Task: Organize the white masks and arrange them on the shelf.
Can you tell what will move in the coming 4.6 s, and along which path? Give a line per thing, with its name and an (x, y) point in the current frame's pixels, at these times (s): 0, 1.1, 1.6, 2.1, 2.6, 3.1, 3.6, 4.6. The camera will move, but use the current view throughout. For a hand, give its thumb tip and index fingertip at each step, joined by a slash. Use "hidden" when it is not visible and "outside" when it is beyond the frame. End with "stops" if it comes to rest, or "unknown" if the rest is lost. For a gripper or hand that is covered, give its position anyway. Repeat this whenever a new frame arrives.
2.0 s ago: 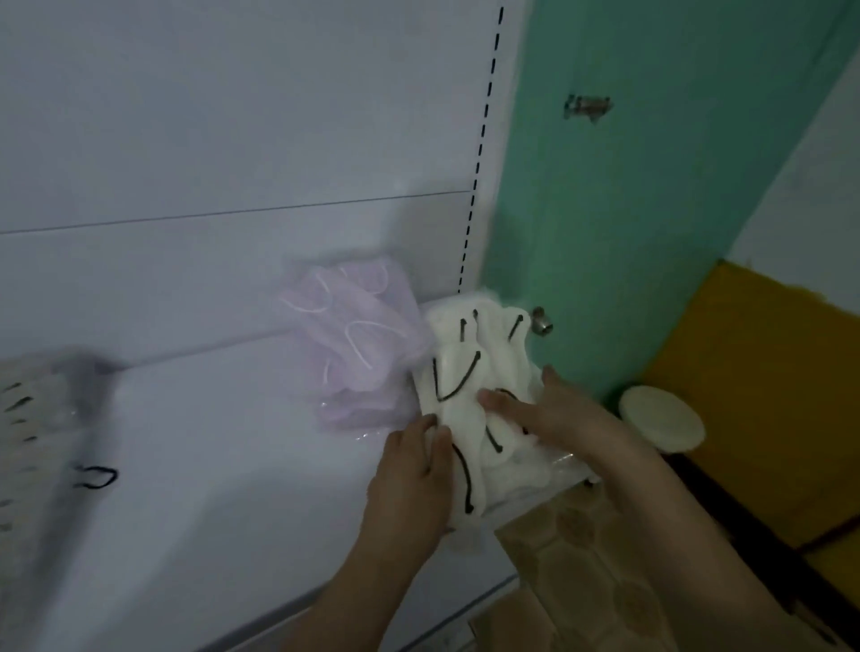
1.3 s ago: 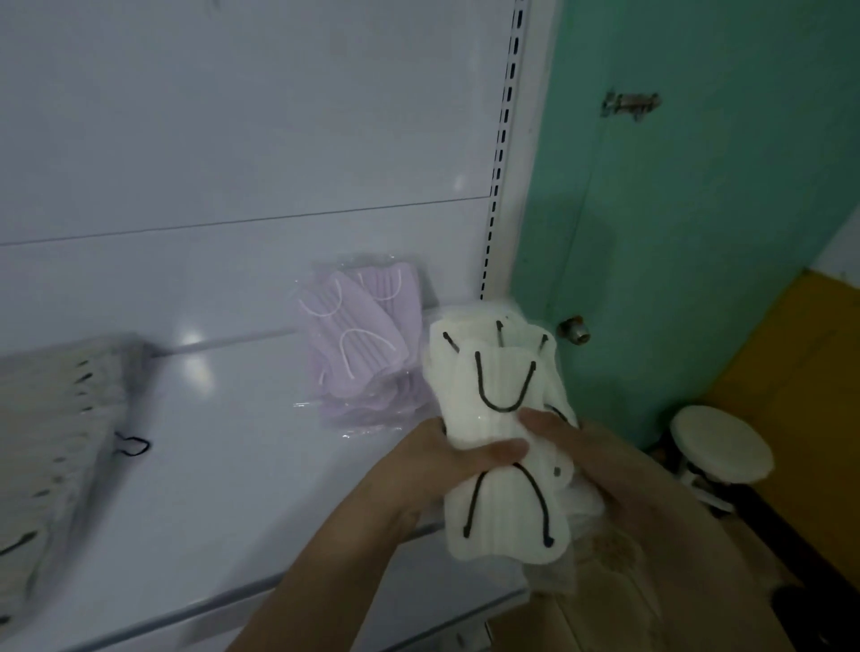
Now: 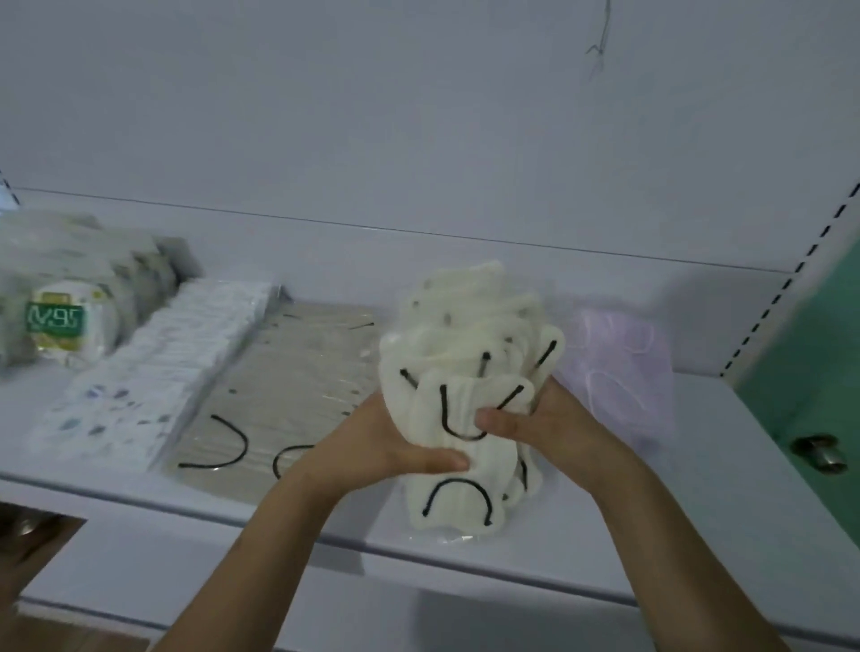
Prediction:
stack of white masks with black loops: (464, 403) (487, 465) (526, 427) (541, 426) (478, 413) (479, 390) (515, 389) (481, 392)
left hand: (460, 454)/(466, 388) (435, 470)/(471, 394) (478, 424)/(481, 372) (492, 424)/(488, 382) (422, 428)/(433, 377) (446, 386)/(454, 348) (477, 381)/(481, 350) (498, 414)/(453, 362)
right hand: (473, 419)/(471, 360) (544, 493)/(539, 416) (569, 457)/(570, 399) (601, 441)/(634, 380) (525, 449)/(538, 390) (516, 395)/(514, 371) (562, 380)/(552, 358) (486, 349)/(489, 318)

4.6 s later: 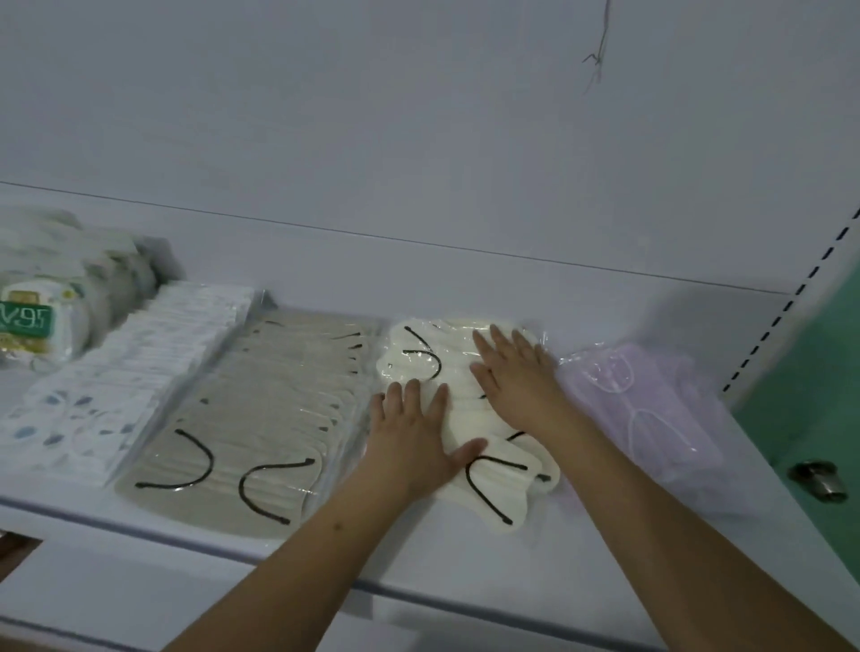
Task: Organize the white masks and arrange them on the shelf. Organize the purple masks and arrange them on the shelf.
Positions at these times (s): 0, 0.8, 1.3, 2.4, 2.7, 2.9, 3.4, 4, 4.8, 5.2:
stack of white masks with black loops: (466, 410) (462, 444) (464, 444) (472, 434) stops
stack of purple masks: (652, 419) (652, 419) (652, 419) (654, 423) (716, 418) (783, 412) (822, 432) (818, 455) outside outside
left hand: (484, 435)/(439, 377) (425, 500)/(384, 466) (436, 491)/(407, 435) (620, 463)/(612, 427) (659, 457)/(648, 413) (633, 399)/(609, 384) (710, 443)/(593, 404) (691, 437)/(638, 444) (727, 389)/(696, 390) (722, 363)/(709, 315)
right hand: (474, 365)/(479, 332) (419, 403)/(412, 387) (430, 371)/(449, 343) (637, 415)/(669, 430) (669, 406)/(665, 421) (697, 410)/(678, 413) (703, 430)/(670, 424) (721, 419)/(696, 413) (743, 402)/(716, 370) (822, 367)/(808, 354)

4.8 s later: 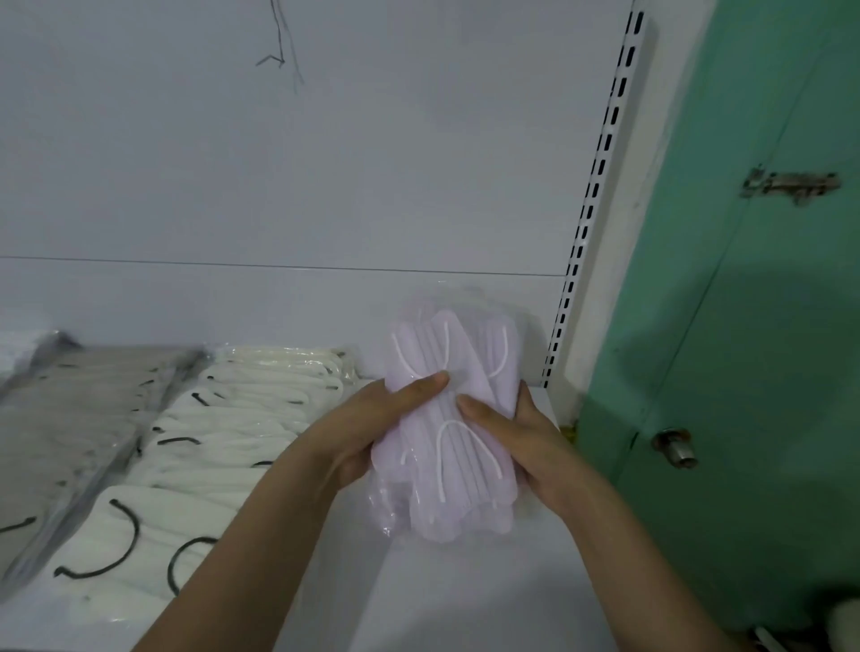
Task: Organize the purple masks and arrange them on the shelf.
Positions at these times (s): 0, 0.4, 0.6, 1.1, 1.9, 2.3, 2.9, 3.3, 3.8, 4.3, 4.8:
stack of purple masks: (450, 421) (455, 352) (479, 424) (447, 441) (455, 397) (444, 401) (445, 446) (455, 494) (461, 507) (463, 508) (476, 520)
single wrapped purple mask: hidden hidden hidden hidden hidden hidden hidden hidden (430, 399) (480, 329) (445, 464)
left hand: (446, 382)/(450, 385) (441, 357)/(440, 308) (447, 433)/(448, 386) (389, 444)/(375, 403) (402, 392)/(410, 343) (420, 419)/(411, 360) (327, 505)/(313, 441) (416, 502)/(404, 450) (455, 480)/(443, 445) (464, 488)/(442, 448) (378, 471)/(390, 438)
right hand: (456, 394)/(479, 361) (519, 349)/(553, 334) (482, 408)/(538, 292) (507, 451)/(517, 400) (505, 393)/(510, 375) (471, 388)/(492, 321) (424, 493)/(415, 421) (438, 418)/(431, 367) (467, 401)/(479, 388) (513, 318)/(517, 314) (470, 504)/(460, 496)

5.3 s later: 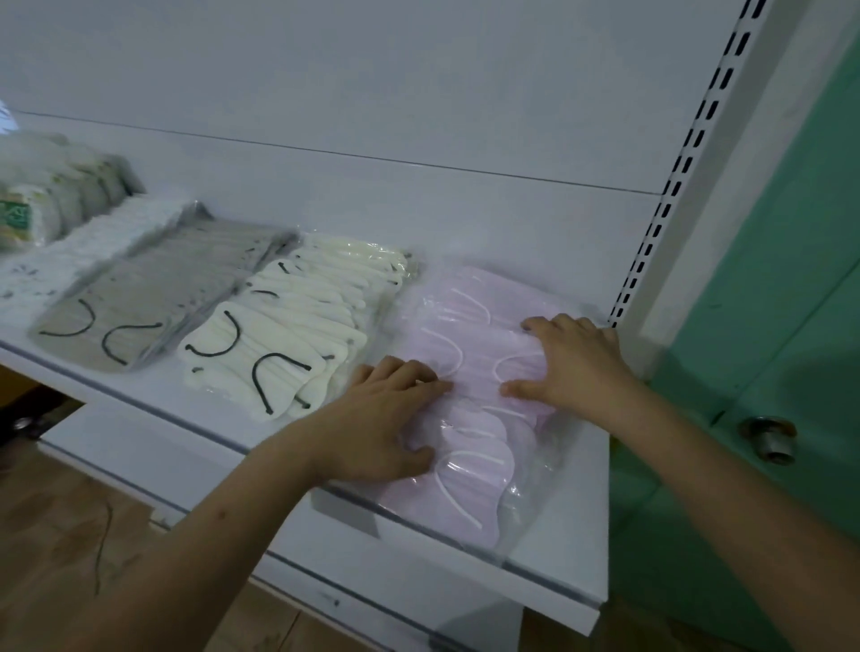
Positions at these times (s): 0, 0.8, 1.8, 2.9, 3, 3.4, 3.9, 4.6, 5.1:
stack of purple masks: (468, 403) (469, 410) (469, 402) (473, 382) (468, 384) (463, 379) (452, 389) (462, 391) (460, 402)
single wrapped purple mask: hidden hidden hidden hidden hidden hidden (456, 256) (491, 248) (531, 257)
left hand: (437, 452)/(456, 379) (440, 440)/(462, 400) (466, 421)/(464, 358) (462, 410)/(454, 359) (453, 399)/(444, 337) (474, 400)/(444, 366) (374, 384)/(359, 349) (439, 361)/(447, 335) (467, 347)/(471, 294)
right hand: (497, 384)/(522, 320) (536, 327)/(531, 327) (468, 300)/(465, 286) (476, 282)/(490, 245) (470, 253)/(483, 210) (449, 305)/(448, 282) (485, 267)/(501, 245) (516, 224)/(511, 223) (556, 228)/(547, 227)

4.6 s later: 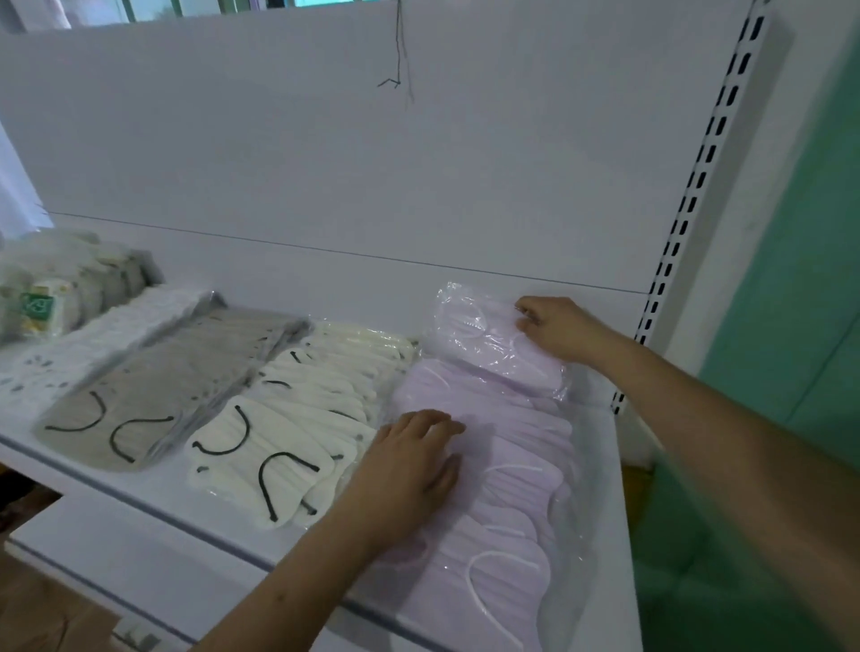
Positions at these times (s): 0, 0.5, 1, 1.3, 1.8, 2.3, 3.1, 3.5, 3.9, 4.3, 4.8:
stack of purple masks: (477, 484) (473, 494) (480, 482) (471, 479) (454, 488) (452, 486) (458, 470) (466, 466) (464, 468) (464, 480) (455, 490)
single wrapped purple mask: (497, 339) (535, 347) (509, 370) hidden hidden hidden hidden hidden hidden hidden hidden
left hand: (456, 456)/(460, 427) (478, 436)/(479, 381) (478, 411)/(480, 364) (468, 443)/(476, 379) (391, 472)/(393, 413) (394, 521)/(402, 440) (422, 470)/(420, 433) (461, 492)/(459, 448) (462, 495)/(461, 444) (477, 485)/(476, 427) (360, 433)/(352, 395)
right hand: (520, 317)/(515, 316) (556, 321)/(548, 319) (514, 353)/(515, 358) (505, 395)/(507, 360) (464, 439)/(484, 390) (523, 461)/(582, 426) (471, 411)/(500, 361) (446, 399)/(456, 380) (478, 399)/(494, 385) (478, 394)/(495, 386) (459, 390)/(493, 381)

